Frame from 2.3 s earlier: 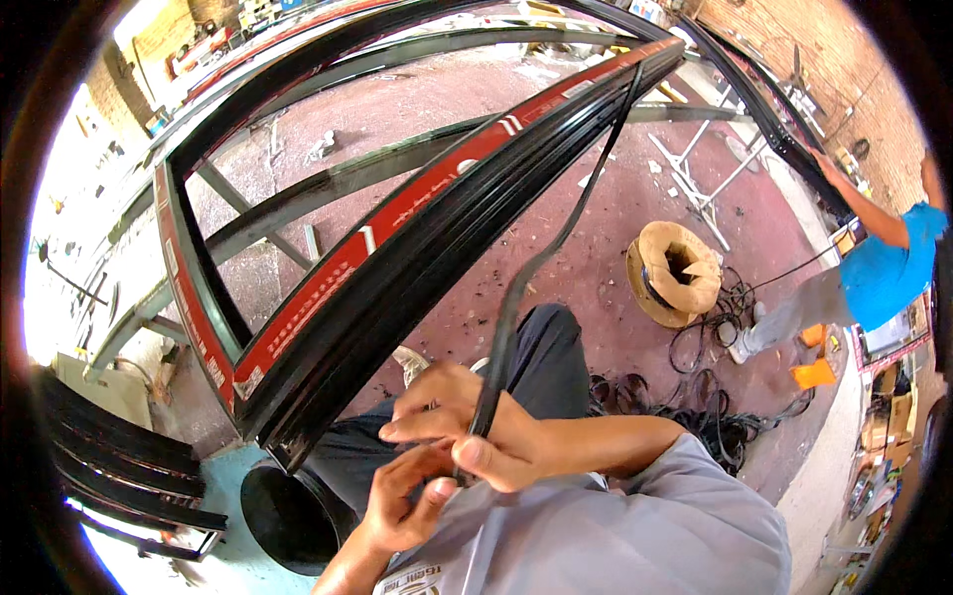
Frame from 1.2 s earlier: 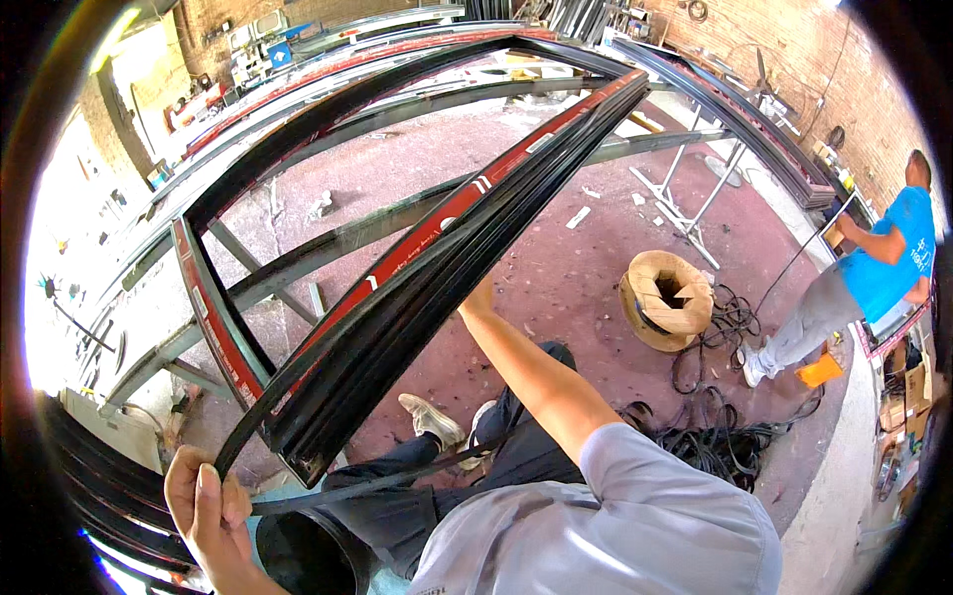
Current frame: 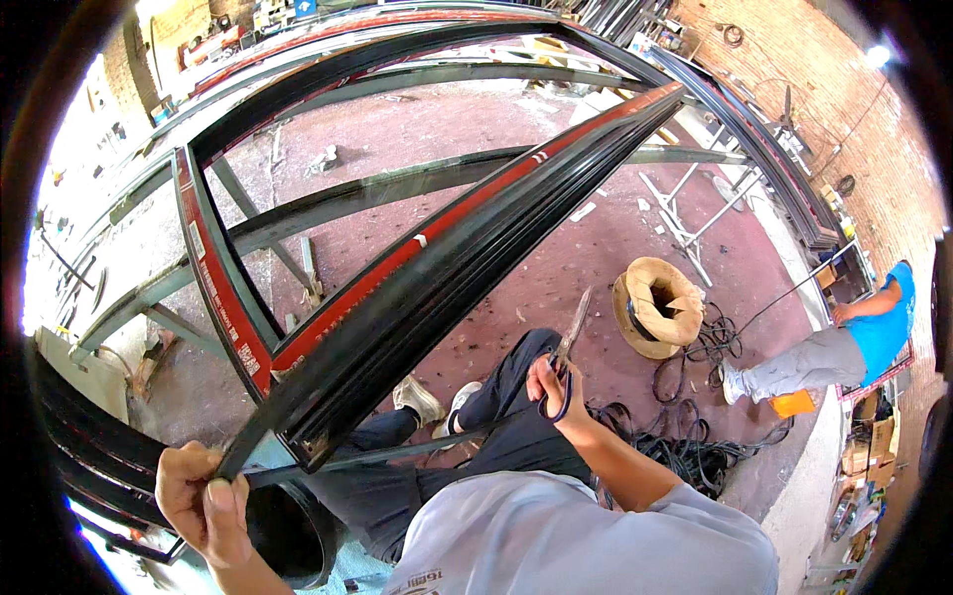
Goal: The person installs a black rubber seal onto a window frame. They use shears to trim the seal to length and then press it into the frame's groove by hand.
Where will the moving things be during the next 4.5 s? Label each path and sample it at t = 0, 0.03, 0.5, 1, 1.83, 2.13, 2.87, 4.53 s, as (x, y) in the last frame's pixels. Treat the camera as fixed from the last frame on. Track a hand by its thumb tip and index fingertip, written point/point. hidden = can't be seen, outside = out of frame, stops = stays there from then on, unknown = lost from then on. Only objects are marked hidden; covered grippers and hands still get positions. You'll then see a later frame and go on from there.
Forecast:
black rubber seal strip: (384, 305) (385, 288) (418, 285) (382, 334) (373, 339) (372, 338) (600, 215) (600, 215)
shears with dark blue handles: (564, 351) (563, 350) (577, 340) (511, 405) (401, 483) (393, 476) (406, 467) (681, 380)
long black rubber seal supply strip: (380, 455) (380, 451) (389, 450) (364, 479) (326, 493) (323, 494) (323, 509) (559, 454)
left hand: (215, 471)/(216, 459) (214, 470)/(213, 458) (232, 451)/(227, 454) (275, 450)/(276, 450) (278, 449)/(280, 440) (287, 449)/(286, 434) (274, 465)/(277, 456) (145, 537)/(149, 529)
right hand: (540, 363)/(532, 373) (540, 365)/(531, 375) (546, 358)/(533, 366) (475, 463)/(480, 456) (391, 525)/(417, 508) (383, 520)/(411, 500) (402, 515)/(422, 492) (648, 411)/(667, 403)

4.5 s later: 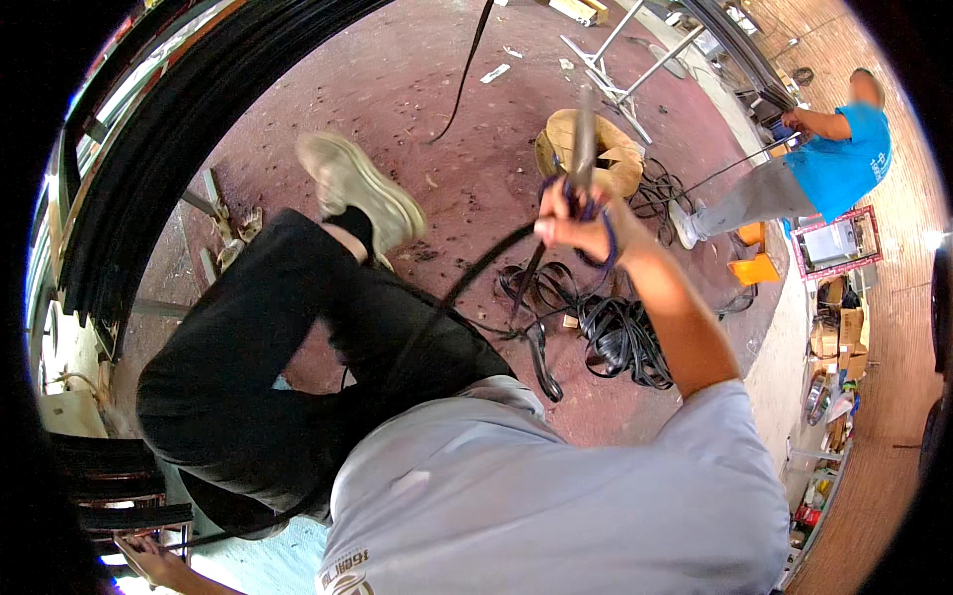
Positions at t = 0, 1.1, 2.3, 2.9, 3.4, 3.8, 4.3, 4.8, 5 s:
black rubber seal strip: (471, 62) (471, 62) (476, 110) (436, 96) (452, 96) stops
shears with dark blue handles: (581, 186) (529, 29) (467, 91) (422, 171) (427, 194) (417, 192) (416, 194) stops
long black rubber seal supply strip: (439, 309) hidden (360, 268) stops
left hand: (114, 535)/(117, 525) (236, 276)/(236, 266) (278, 317)/(277, 311) (209, 182)/(232, 151) (271, 101)/(299, 107) (291, 112)/(299, 124) (297, 120)/(297, 132) (302, 116)/(305, 131) (306, 119)/(305, 134)
right hand: (539, 231)/(566, 220) (499, 19)/(506, 25) (391, 123)/(425, 126) (378, 212)/(405, 205) (401, 228)/(434, 247) (390, 230)/(444, 239) (394, 229)/(443, 245) stops

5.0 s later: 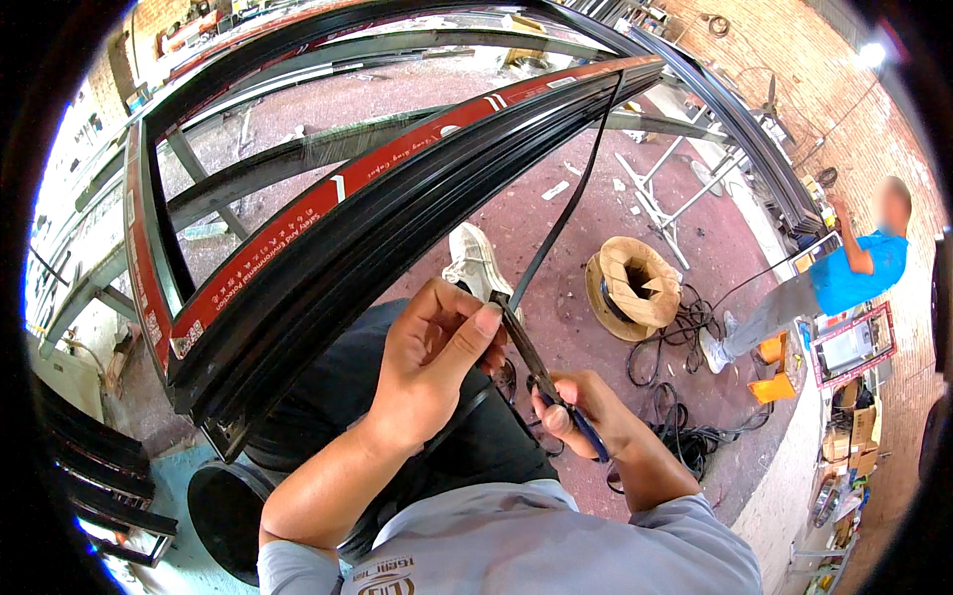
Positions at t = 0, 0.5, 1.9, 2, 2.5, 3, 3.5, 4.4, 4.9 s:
black rubber seal strip: (546, 242) (542, 243) (546, 251) (547, 253) (541, 250) (525, 254) (523, 237) hidden hidden
shears with dark blue handles: (545, 381) (539, 380) (541, 387) (540, 389) (543, 372) (527, 363) (489, 325) (448, 211) (454, 185)
left hand: (488, 312)/(480, 321) (485, 315)/(476, 317) (494, 320)/(488, 330) (497, 324)/(488, 329) (473, 313)/(473, 298) (465, 335)/(464, 319) (394, 335)/(395, 326) (452, 377)/(454, 376) (443, 376)/(443, 372)
right hand: (532, 414)/(552, 416) (534, 419)/(548, 422) (527, 425)/(544, 427) (518, 423)/(547, 428) (548, 405)/(526, 416) (515, 387)/(521, 408) (467, 339)/(497, 351) (426, 272)/(429, 264) (435, 310)/(434, 299)

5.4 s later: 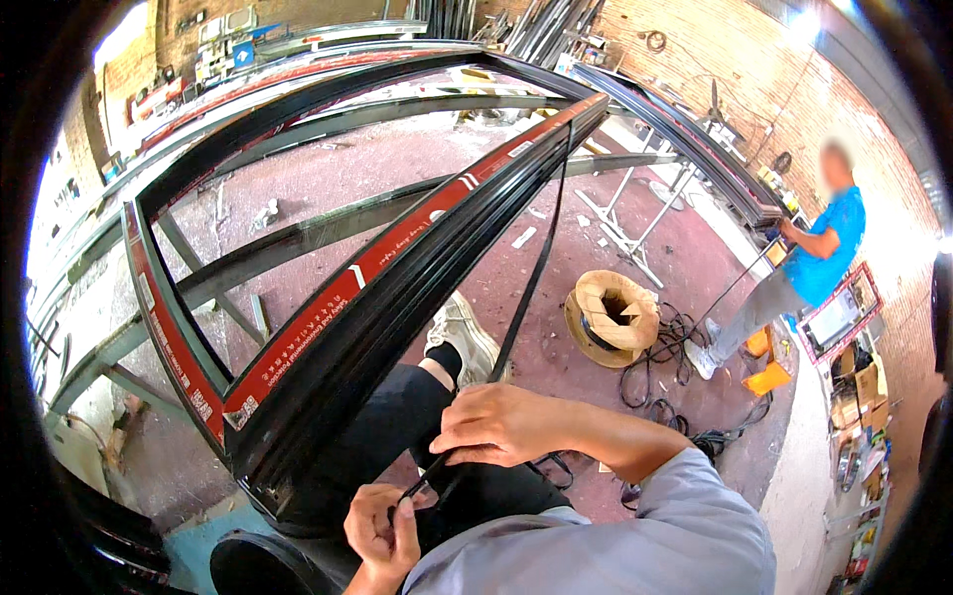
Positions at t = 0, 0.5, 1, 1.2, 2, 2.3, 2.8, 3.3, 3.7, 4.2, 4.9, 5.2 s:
black rubber seal strip: (524, 305) (460, 281) (383, 299) (350, 313) (327, 329) (328, 328) (340, 318) (265, 433) (340, 364) (330, 331) (345, 311) (346, 304)
left hand: (405, 499)/(395, 496) (290, 526)/(277, 514) (435, 459)/(432, 456) (419, 446)/(416, 442) (421, 449)/(418, 445) (422, 448)/(417, 445) (422, 449)/(416, 447) (430, 447)/(423, 443) (430, 441)/(424, 440) (425, 454)/(420, 451) stops
right hand: (455, 463)/(441, 447) (337, 443)/(310, 426) (270, 413)/(261, 397) (269, 413)/(253, 403) (272, 423)/(240, 401) (262, 455)/(214, 377) (264, 448)/(190, 366) (254, 437)/(200, 385) (271, 422)/(279, 397) (250, 450)/(211, 362) (257, 453)/(252, 368) (259, 444)/(257, 364)

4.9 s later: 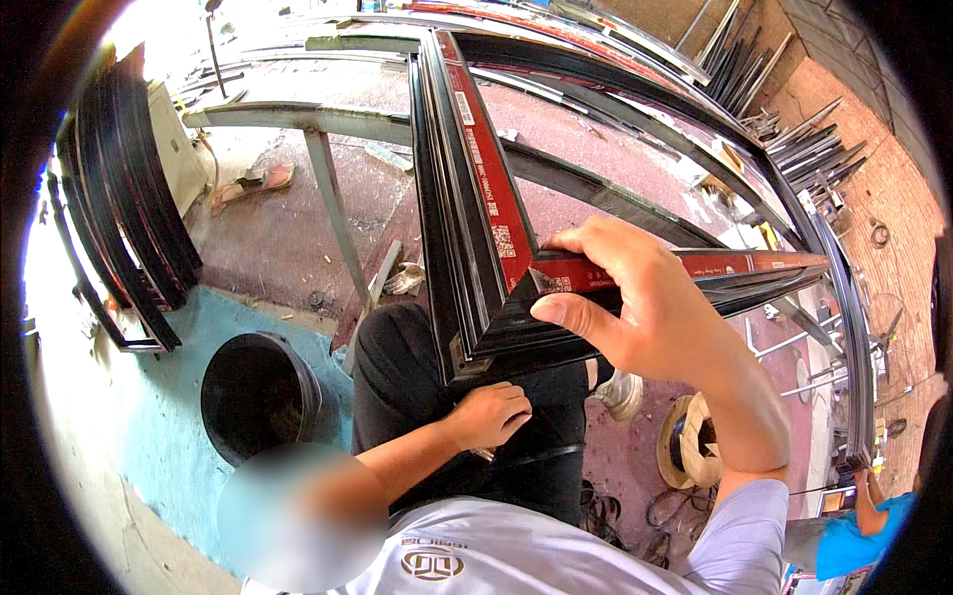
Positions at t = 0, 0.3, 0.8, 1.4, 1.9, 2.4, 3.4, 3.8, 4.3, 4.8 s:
black rubber seal strip: (707, 286) (702, 280) (620, 294) (628, 290) (644, 285) (653, 285) (648, 287) (653, 287) (674, 287) (668, 285)
right hand: (539, 314)/(561, 251) (536, 309)/(563, 252) (560, 310)/(581, 249) (578, 303)/(594, 241) (599, 303)/(609, 243) (621, 298)/(629, 246) (656, 286)/(656, 246) (668, 289)/(668, 248) (687, 287)/(686, 248) (687, 295)/(681, 245)

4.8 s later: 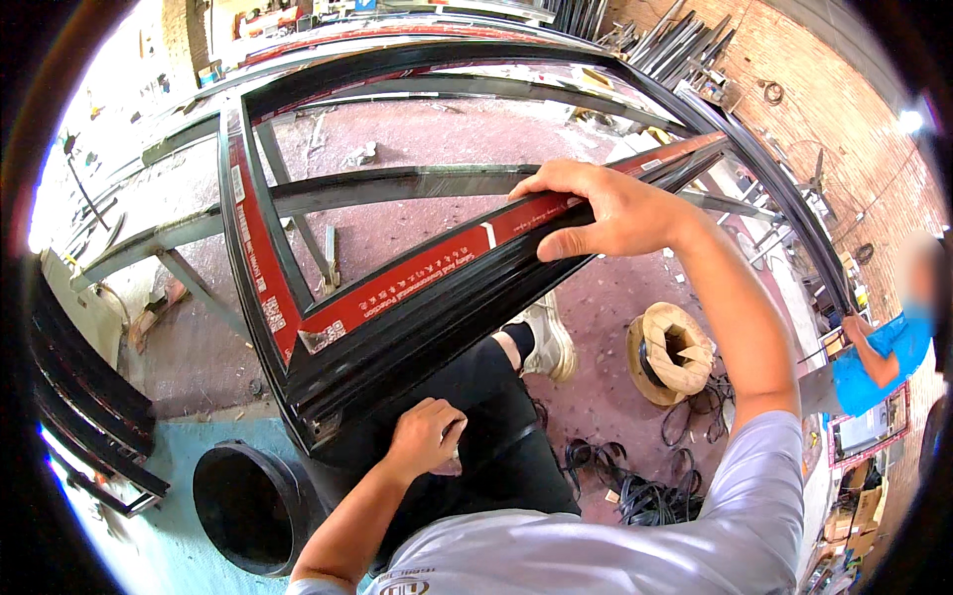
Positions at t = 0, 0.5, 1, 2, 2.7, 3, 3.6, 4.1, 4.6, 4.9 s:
black rubber seal strip: (521, 253) (520, 248) (516, 250) (533, 226) (526, 241) (518, 241) (501, 259) (514, 254) stops
right hand: (542, 256)/(523, 201) (545, 244)/(529, 202) (534, 248)/(532, 202) (561, 231)/(544, 191) (575, 222)/(564, 186) (556, 231)/(553, 191) (516, 255)/(526, 201) (584, 216)/(578, 181) (573, 221)/(570, 183) (558, 233)/(563, 188)

